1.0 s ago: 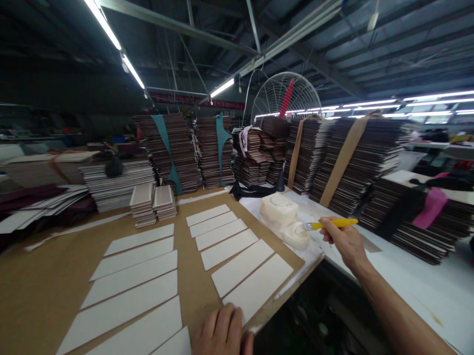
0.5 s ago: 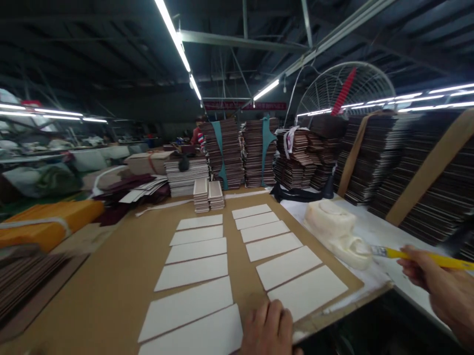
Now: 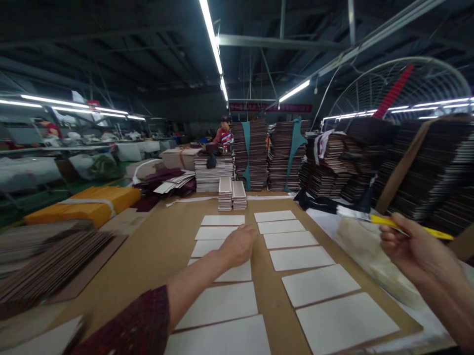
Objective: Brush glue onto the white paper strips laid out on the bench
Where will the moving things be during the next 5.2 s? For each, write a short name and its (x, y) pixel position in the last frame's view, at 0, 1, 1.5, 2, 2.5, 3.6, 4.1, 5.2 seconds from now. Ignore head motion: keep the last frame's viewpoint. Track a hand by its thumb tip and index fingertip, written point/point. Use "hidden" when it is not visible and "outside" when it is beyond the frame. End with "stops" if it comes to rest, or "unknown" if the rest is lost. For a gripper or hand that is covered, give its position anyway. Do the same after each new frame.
yellow-handled glue brush: (387, 222) (275, 209) (276, 210) (293, 207) (303, 206) (281, 220) (300, 214) (299, 224)
left hand: (247, 244)/(258, 242) (259, 233)/(258, 227) (259, 233)/(258, 227) (259, 232)/(258, 227) (259, 232)/(258, 227) (253, 237)/(262, 238) stops
right hand: (390, 219)/(390, 223) (275, 202)/(274, 207) (276, 203)/(275, 208) (293, 200)/(293, 204) (302, 200)/(302, 204) (279, 212)/(279, 219) (296, 209)/(298, 216) (297, 218)/(297, 225)

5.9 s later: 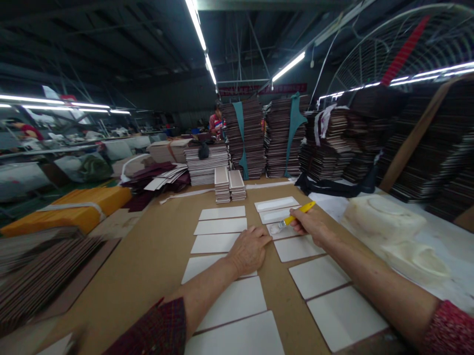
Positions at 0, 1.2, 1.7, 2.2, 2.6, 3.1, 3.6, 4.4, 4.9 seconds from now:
yellow-handled glue brush: (293, 218) (332, 206) (324, 230) (308, 236) (318, 232) (349, 225) (367, 226) (337, 267) (355, 256)
left hand: (262, 249)/(272, 244) (261, 247)/(273, 241) (266, 270)/(280, 266) (270, 274)/(283, 265) (270, 274)/(283, 264) (268, 273)/(283, 265) (270, 271)/(282, 263) (302, 320)/(310, 306) (302, 321)/(310, 308)
right hand: (289, 209)/(290, 217) (327, 199)/(333, 211) (323, 221)/(324, 230) (304, 225)/(305, 236) (312, 223)/(316, 233) (341, 216)/(353, 233) (365, 217)/(363, 226) (333, 256)/(334, 264) (351, 248)/(351, 255)

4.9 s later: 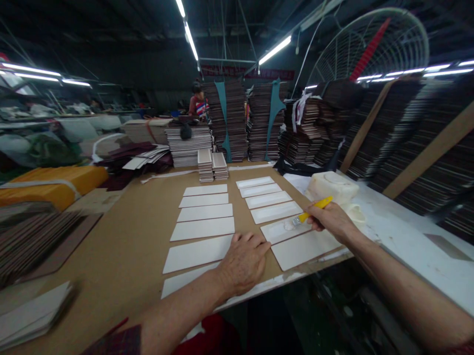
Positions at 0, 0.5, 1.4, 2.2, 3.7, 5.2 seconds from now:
yellow-handled glue brush: (307, 214) (329, 207) (315, 235) (329, 234) (245, 183) (206, 182)
left hand: (265, 257)/(272, 250) (265, 256)/(272, 249) (276, 283)/(285, 272) (276, 284)/(285, 274) (170, 211)/(184, 204) (181, 205)/(184, 204)
right hand: (305, 208)/(305, 213) (326, 202)/(328, 208) (312, 227)/(314, 231) (323, 226)/(326, 234) (238, 176)/(237, 178) (201, 177)/(204, 181)

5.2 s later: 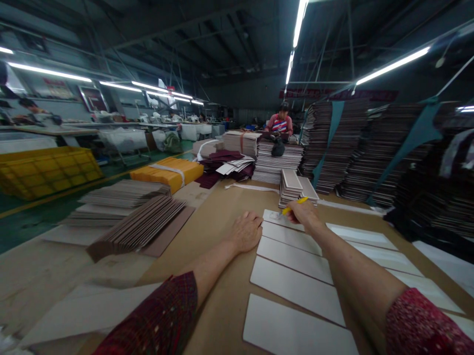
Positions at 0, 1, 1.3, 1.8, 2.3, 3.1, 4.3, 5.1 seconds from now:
yellow-handled glue brush: (290, 208) (332, 216) (313, 216) (288, 220) (302, 225) (360, 229) (361, 223) (391, 224)
left hand: (261, 227)/(262, 226) (261, 227)/(262, 225) (256, 226)/(262, 227) (258, 230)/(258, 233) (260, 231)/(258, 233) (256, 228)/(258, 233) (321, 241)/(330, 240) (322, 241)/(331, 241)
right hand: (286, 201)/(287, 206) (325, 208)/(327, 215) (311, 209)/(310, 214) (285, 212)/(284, 220) (295, 216)/(297, 225) (354, 218)/(355, 227) (358, 214)/(357, 220) (381, 217)/(384, 225)

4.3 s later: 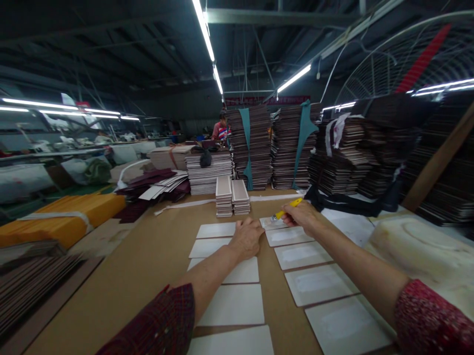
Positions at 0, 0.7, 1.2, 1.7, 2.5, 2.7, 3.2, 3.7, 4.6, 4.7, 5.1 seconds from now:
yellow-handled glue brush: (284, 212) (305, 205) (312, 205) (293, 217) (242, 252) (234, 260) (224, 263) (224, 264) (277, 253) (280, 253) (240, 279)
left hand: (255, 241)/(264, 236) (256, 241)/(265, 237) (256, 242)/(263, 240) (252, 238)/(260, 233) (179, 303)/(196, 294) (174, 317)/(194, 301) (173, 319)/(191, 304) (175, 316)/(191, 306) (174, 313)/(191, 306) (173, 314)/(191, 307) (156, 339)/(178, 329)
right hand: (280, 205)/(281, 210) (298, 201)/(301, 207) (307, 200)/(313, 204) unknown

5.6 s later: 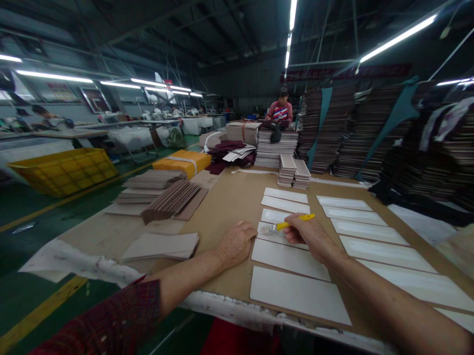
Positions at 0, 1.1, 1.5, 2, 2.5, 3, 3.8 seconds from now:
yellow-handled glue brush: (287, 224) (349, 233) (317, 237) (288, 245) (311, 251) (350, 259) (340, 288)
left hand: (249, 237)/(257, 240) (248, 237)/(257, 240) (241, 253)/(254, 254) (244, 257)/(254, 261) (243, 258)/(253, 261) (243, 257)/(254, 260) (250, 300)/(262, 295)
right hand: (287, 220)/(286, 222) (347, 227)/(345, 229) (322, 233)/(317, 231) (287, 238)/(285, 241) (308, 244)/(306, 247) (347, 249)/(344, 253) (343, 280)/(339, 286)

